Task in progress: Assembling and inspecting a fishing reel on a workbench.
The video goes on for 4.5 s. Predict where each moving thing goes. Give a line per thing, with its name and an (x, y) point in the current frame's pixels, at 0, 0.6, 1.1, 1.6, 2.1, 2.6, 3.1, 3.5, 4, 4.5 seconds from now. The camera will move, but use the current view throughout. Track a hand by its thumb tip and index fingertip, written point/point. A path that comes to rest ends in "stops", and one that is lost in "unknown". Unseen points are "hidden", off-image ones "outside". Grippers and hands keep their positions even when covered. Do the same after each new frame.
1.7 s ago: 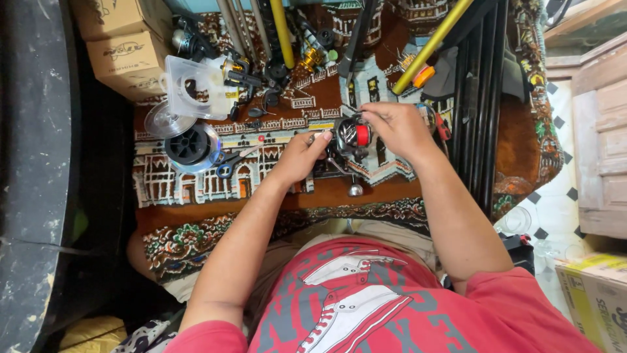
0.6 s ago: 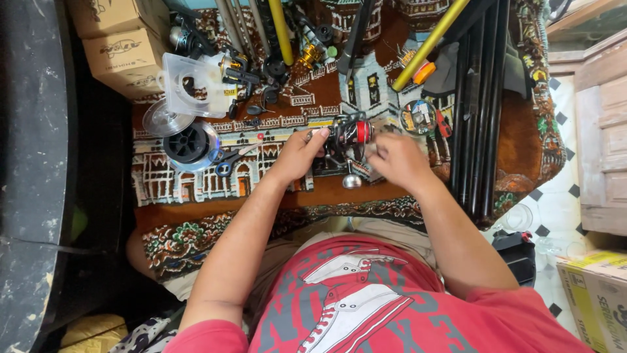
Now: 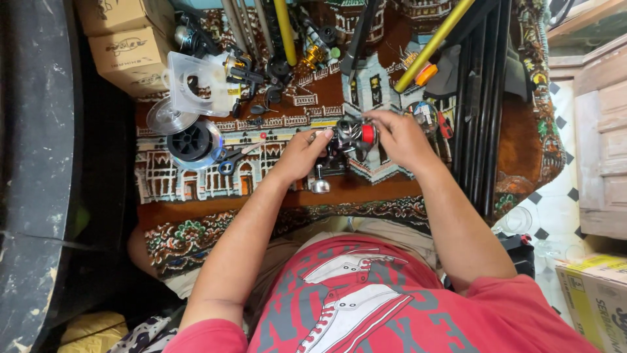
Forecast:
right hand: (379, 125)/(365, 120) (372, 118)/(365, 107) (370, 165)/(373, 162) (372, 121)/(364, 119) (375, 123)/(374, 112) (368, 153)/(369, 152) (373, 119)/(368, 111) (373, 154)/(370, 156) (376, 120)/(375, 115) (374, 155)/(375, 161)

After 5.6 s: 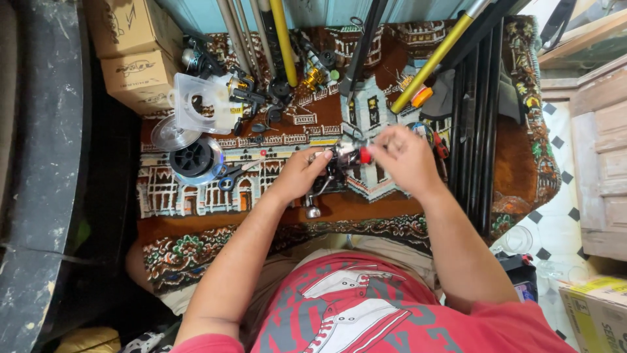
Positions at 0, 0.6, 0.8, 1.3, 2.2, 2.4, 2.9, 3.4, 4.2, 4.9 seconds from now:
right hand: (373, 146)/(373, 144) (371, 179)/(371, 179) (373, 146)/(372, 143) (366, 184)/(372, 178) (374, 156)/(371, 156) (365, 135)/(363, 131) (374, 165)/(374, 160) (371, 167)/(368, 169) (373, 164)/(363, 165) (369, 138)/(364, 135)

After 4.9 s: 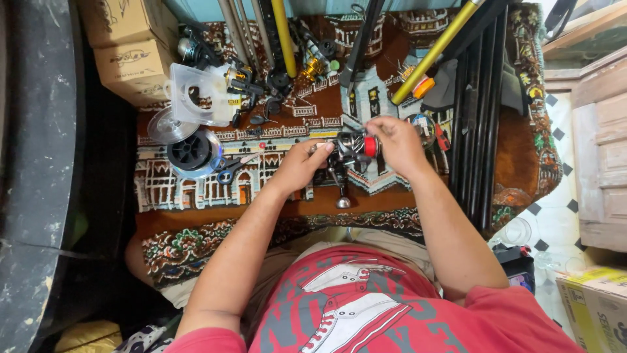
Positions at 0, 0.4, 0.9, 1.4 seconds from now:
right hand: (370, 128)/(366, 126) (377, 166)/(377, 161) (373, 155)/(365, 154) (371, 125)/(370, 117)

